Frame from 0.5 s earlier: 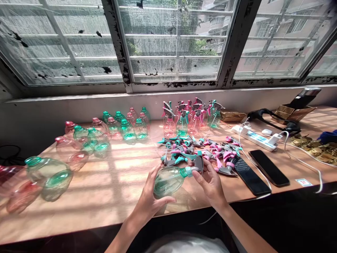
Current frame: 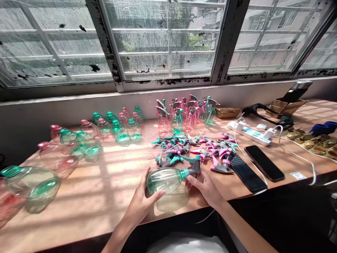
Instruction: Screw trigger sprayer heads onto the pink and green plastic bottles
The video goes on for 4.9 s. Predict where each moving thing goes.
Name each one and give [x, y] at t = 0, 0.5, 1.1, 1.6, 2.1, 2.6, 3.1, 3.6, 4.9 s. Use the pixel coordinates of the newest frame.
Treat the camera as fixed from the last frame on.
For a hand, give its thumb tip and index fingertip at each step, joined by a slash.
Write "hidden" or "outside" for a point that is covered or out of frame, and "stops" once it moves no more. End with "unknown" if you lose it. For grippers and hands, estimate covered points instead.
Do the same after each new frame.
teal and grey trigger sprayer head: [194, 167] [196, 179] [197, 181] [196, 185] [197, 181] [198, 180] [196, 181] hidden [197, 180]
left hand: [162, 187]/[152, 166] [159, 196]/[149, 165] [151, 189]/[157, 176] [149, 184]/[155, 175] [158, 207]/[146, 170] [157, 204]/[148, 169] [157, 201]/[157, 173] [156, 202]/[147, 170] [157, 206]/[148, 170]
right hand: [187, 175]/[187, 173] [182, 187]/[186, 184] [182, 188]/[185, 184] [182, 187]/[182, 180] [184, 184]/[187, 185] [183, 183]/[187, 188] [182, 186]/[187, 187] unknown

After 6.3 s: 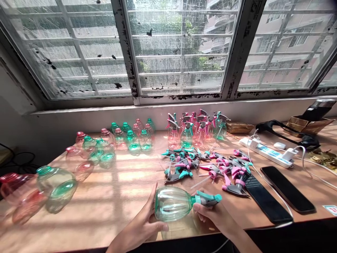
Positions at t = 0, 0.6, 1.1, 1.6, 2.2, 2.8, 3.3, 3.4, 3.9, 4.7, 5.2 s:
left hand: [167, 229]/[157, 183] [167, 231]/[155, 182] [167, 227]/[157, 183] [167, 225]/[156, 182] [168, 226]/[159, 183] [168, 225]/[159, 182] [167, 222]/[159, 183] [166, 220]/[158, 182] [166, 220]/[157, 182] [166, 226]/[156, 183] [166, 222]/[156, 183]

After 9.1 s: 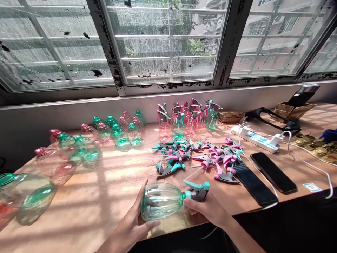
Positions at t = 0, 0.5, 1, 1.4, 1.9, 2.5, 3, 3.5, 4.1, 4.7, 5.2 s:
left hand: [157, 218]/[144, 180] [157, 217]/[146, 180] [156, 218]/[145, 180] [156, 221]/[146, 183] [155, 228]/[147, 184] [152, 224]/[147, 185] [152, 225]/[145, 183] [154, 222]/[145, 182] [152, 221]/[145, 183] [152, 220]/[146, 183] [152, 221]/[149, 186]
right hand: [184, 201]/[183, 199] [184, 200]/[185, 200] [183, 203]/[189, 200] [183, 204]/[188, 200] [184, 203]/[187, 199] [184, 203]/[188, 200] [184, 203]/[187, 200] [185, 200]/[186, 196] [187, 197]/[189, 199] [187, 197]/[190, 202] [187, 197]/[190, 203]

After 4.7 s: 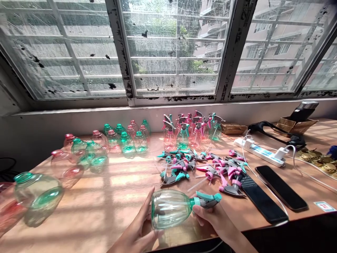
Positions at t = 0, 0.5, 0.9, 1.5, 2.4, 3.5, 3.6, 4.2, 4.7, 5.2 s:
right hand: [194, 205]/[196, 211] [194, 205]/[196, 213] [194, 205]/[196, 212] [194, 202]/[194, 205] [193, 205]/[198, 215] [193, 202]/[199, 212] [194, 202]/[199, 214] [195, 206]/[198, 213] [194, 213]/[195, 212] [195, 215]/[195, 210]

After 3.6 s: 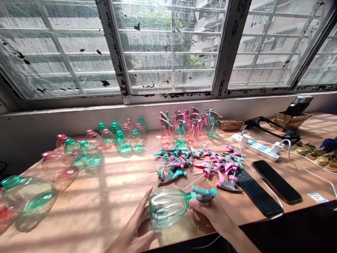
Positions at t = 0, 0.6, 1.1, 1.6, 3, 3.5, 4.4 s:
teal and grey trigger sprayer head: [203, 195] [205, 197] [203, 202] [204, 203] [204, 204] [204, 202] [205, 199]
right hand: [190, 200]/[196, 212] [191, 205]/[195, 211] [190, 211]/[192, 210] [191, 214]/[192, 208] [190, 217]/[190, 209] [191, 211]/[191, 207] [191, 208]/[192, 205]

